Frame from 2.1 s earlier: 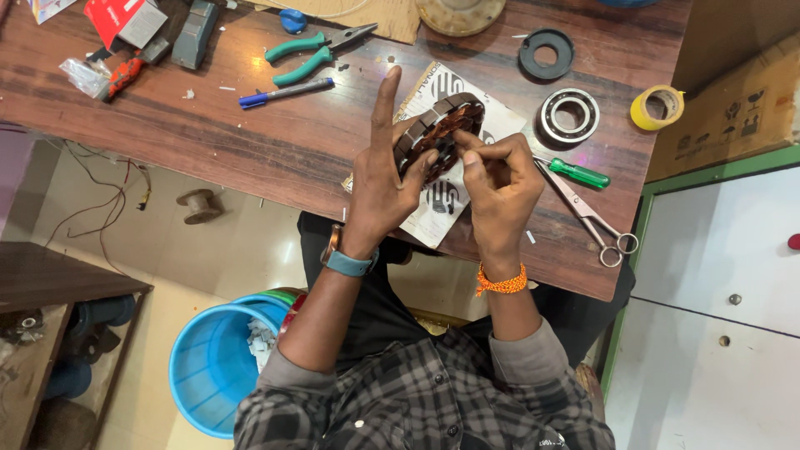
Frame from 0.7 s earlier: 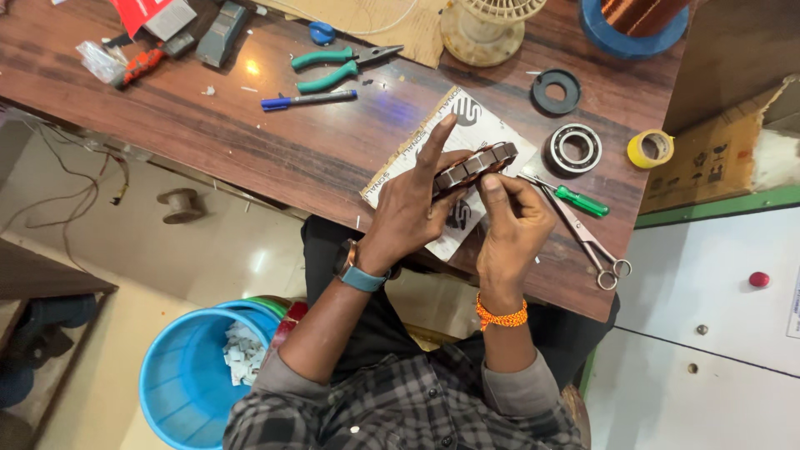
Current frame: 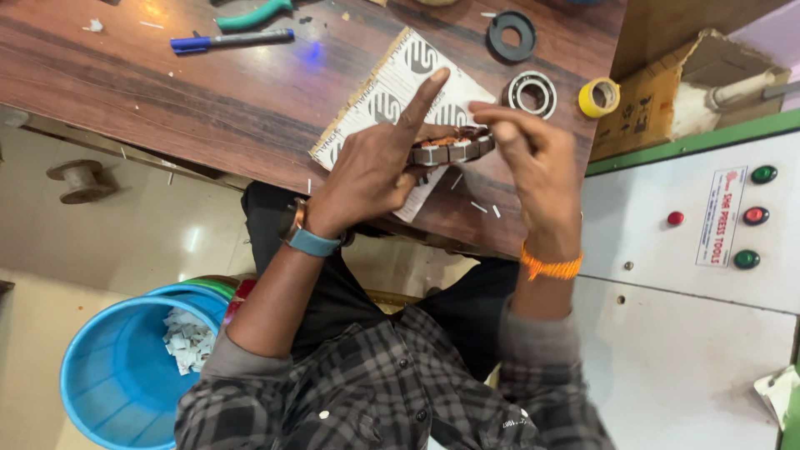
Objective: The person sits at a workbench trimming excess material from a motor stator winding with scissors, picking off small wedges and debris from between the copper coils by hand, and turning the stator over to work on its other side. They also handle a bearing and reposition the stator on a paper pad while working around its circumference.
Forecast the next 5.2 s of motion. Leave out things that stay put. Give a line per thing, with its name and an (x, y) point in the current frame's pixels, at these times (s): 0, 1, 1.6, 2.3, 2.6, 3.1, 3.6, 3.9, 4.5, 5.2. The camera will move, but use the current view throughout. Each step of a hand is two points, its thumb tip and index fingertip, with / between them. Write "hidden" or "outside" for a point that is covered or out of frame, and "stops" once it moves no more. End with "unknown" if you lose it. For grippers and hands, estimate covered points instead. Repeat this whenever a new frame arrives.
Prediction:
copper-wound motor stator: (451, 149) (451, 141) (451, 136) (454, 148) (451, 136) (453, 145) (452, 147) (452, 140) (449, 122) (456, 118)
left hand: (401, 167)/(429, 72) (423, 149)/(437, 56) (417, 149)/(436, 43) (432, 153)/(452, 56) (436, 147)/(447, 43) (429, 154)/(456, 59) (427, 155)/(462, 53) (429, 153)/(459, 47) (438, 130)/(457, 88) (446, 121)/(470, 68)
right hand: (492, 124)/(478, 117) (489, 12)/(491, 37) (474, 89)/(450, 94) (455, 101)/(450, 103) (448, 86)/(451, 89) (447, 52)/(450, 60) outside outside outside (542, 9)/(527, 21)

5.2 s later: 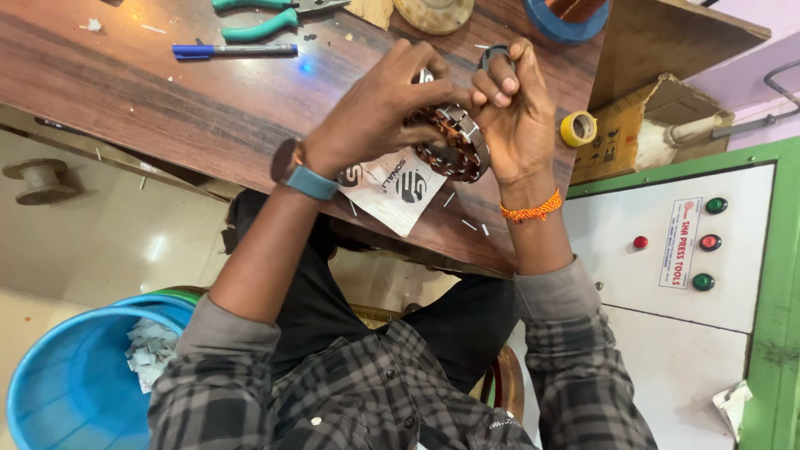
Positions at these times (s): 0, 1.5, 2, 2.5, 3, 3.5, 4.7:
copper-wound motor stator: (450, 141) (427, 129) (441, 136) (441, 138) (435, 141) (435, 141) (445, 155)
left hand: (440, 144)/(466, 96) (415, 148)/(431, 86) (433, 154)/(448, 85) (452, 146)/(449, 103) (442, 146)/(436, 109) (441, 149)/(436, 112) (455, 133)/(450, 132)
right hand: (532, 50)/(519, 58) (569, 222)/(554, 226) (475, 282)/(466, 278) (503, 272)/(495, 270) (486, 184)/(483, 190) (465, 167)/(463, 173) (465, 159)/(472, 170)

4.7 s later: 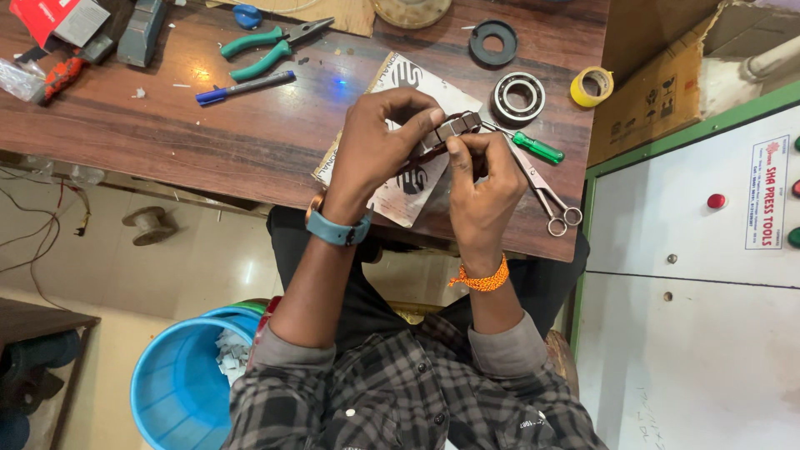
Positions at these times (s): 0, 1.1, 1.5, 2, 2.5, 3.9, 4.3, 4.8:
copper-wound motor stator: (438, 138) (436, 153) (447, 152) (396, 129) stops
left hand: (439, 113)/(437, 113) (431, 81)/(425, 91) (413, 63)/(417, 76) (195, 52)/(213, 53) (452, 226)/(453, 100) (363, 177)/(453, 134) (393, 126)/(408, 142) (378, 122)/(406, 115)
right hand: (449, 136)/(463, 147) (468, 131)/(474, 128) (503, 116)/(484, 108) (499, 131)/(480, 118) (576, 166)/(564, 157) (561, 193)/(547, 197) stops

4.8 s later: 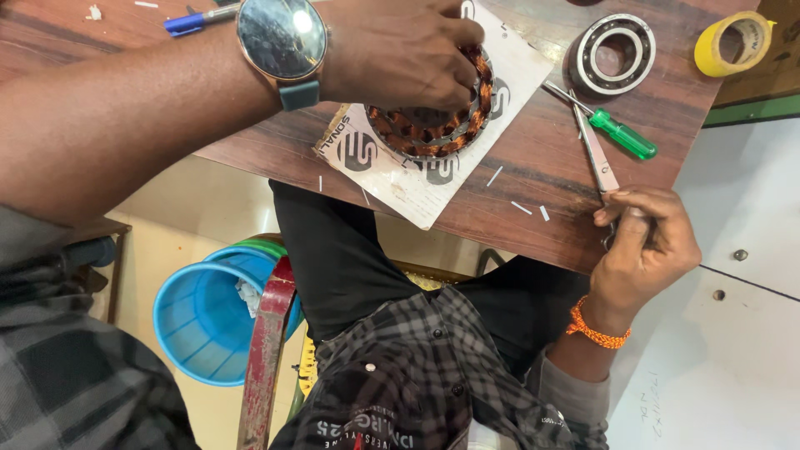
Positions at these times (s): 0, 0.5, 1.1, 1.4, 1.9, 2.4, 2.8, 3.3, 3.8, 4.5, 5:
left hand: (406, 80)/(445, 74) (428, 67)/(448, 63) (298, 297)/(298, 287) (238, 299)/(262, 256) (371, 252)/(383, 234) (440, 177)/(449, 148) (455, 160)/(452, 146) (444, 172)/(423, 112) (444, 171)/(410, 106) (445, 172)/(423, 124) (440, 167)/(448, 140)
right hand: (637, 200)/(618, 204) (641, 199)/(621, 203) (349, 273)/(352, 249) (341, 290)/(342, 268) (453, 271)/(464, 250) (586, 249)/(575, 249) (572, 255)/(573, 244) (512, 158)/(525, 165) (495, 157)/(510, 159) (493, 145)/(505, 151) (482, 153)/(492, 156)

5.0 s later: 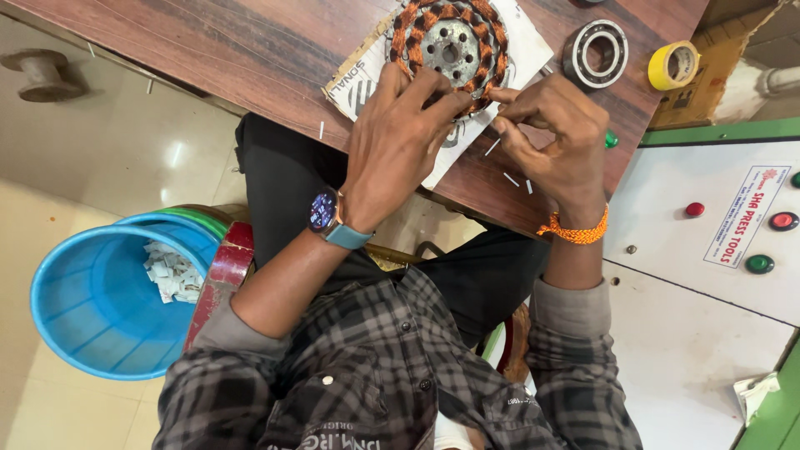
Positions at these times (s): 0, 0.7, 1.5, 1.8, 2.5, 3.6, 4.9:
left hand: (449, 127)/(465, 99) (459, 132)/(466, 94) (463, 122)/(460, 113) (463, 110)/(460, 98) (453, 106)/(453, 92) (447, 102)/(441, 95) (446, 101)/(446, 90)
right hand: (495, 115)/(505, 118) (492, 118)/(503, 116) (490, 135)/(499, 109) (488, 190)/(493, 139) (527, 104)/(496, 47) (500, 155)/(517, 137) (499, 158)/(513, 148)

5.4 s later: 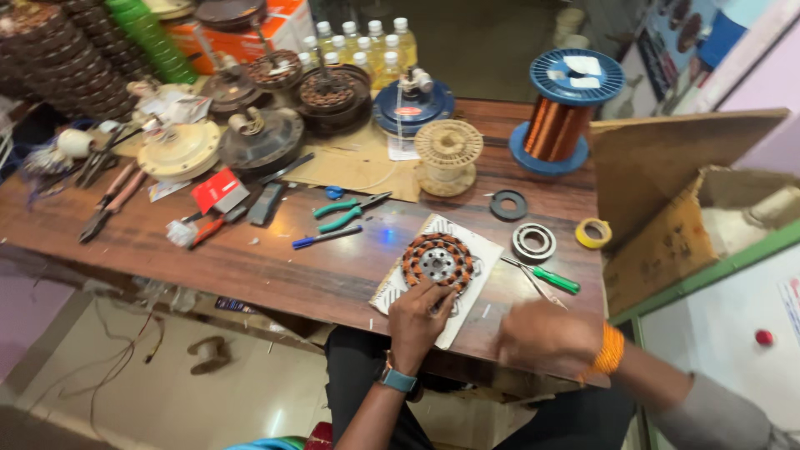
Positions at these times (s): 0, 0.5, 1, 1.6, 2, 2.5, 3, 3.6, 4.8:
left hand: (454, 294)/(448, 289) (455, 295)/(449, 290) (454, 298)/(447, 294) (453, 300)/(449, 291) (454, 297)/(449, 291) (456, 309)/(449, 306) (411, 273)/(411, 265) (400, 239)/(403, 235) (381, 243)/(382, 240)
right hand: (502, 358)/(512, 344) (504, 365)/(515, 357) (511, 349)/(518, 333) (453, 304)/(456, 287) (468, 288)/(474, 282) (561, 292)/(559, 290) (575, 314)/(579, 319) (595, 342)/(600, 354) (456, 273)/(457, 271)

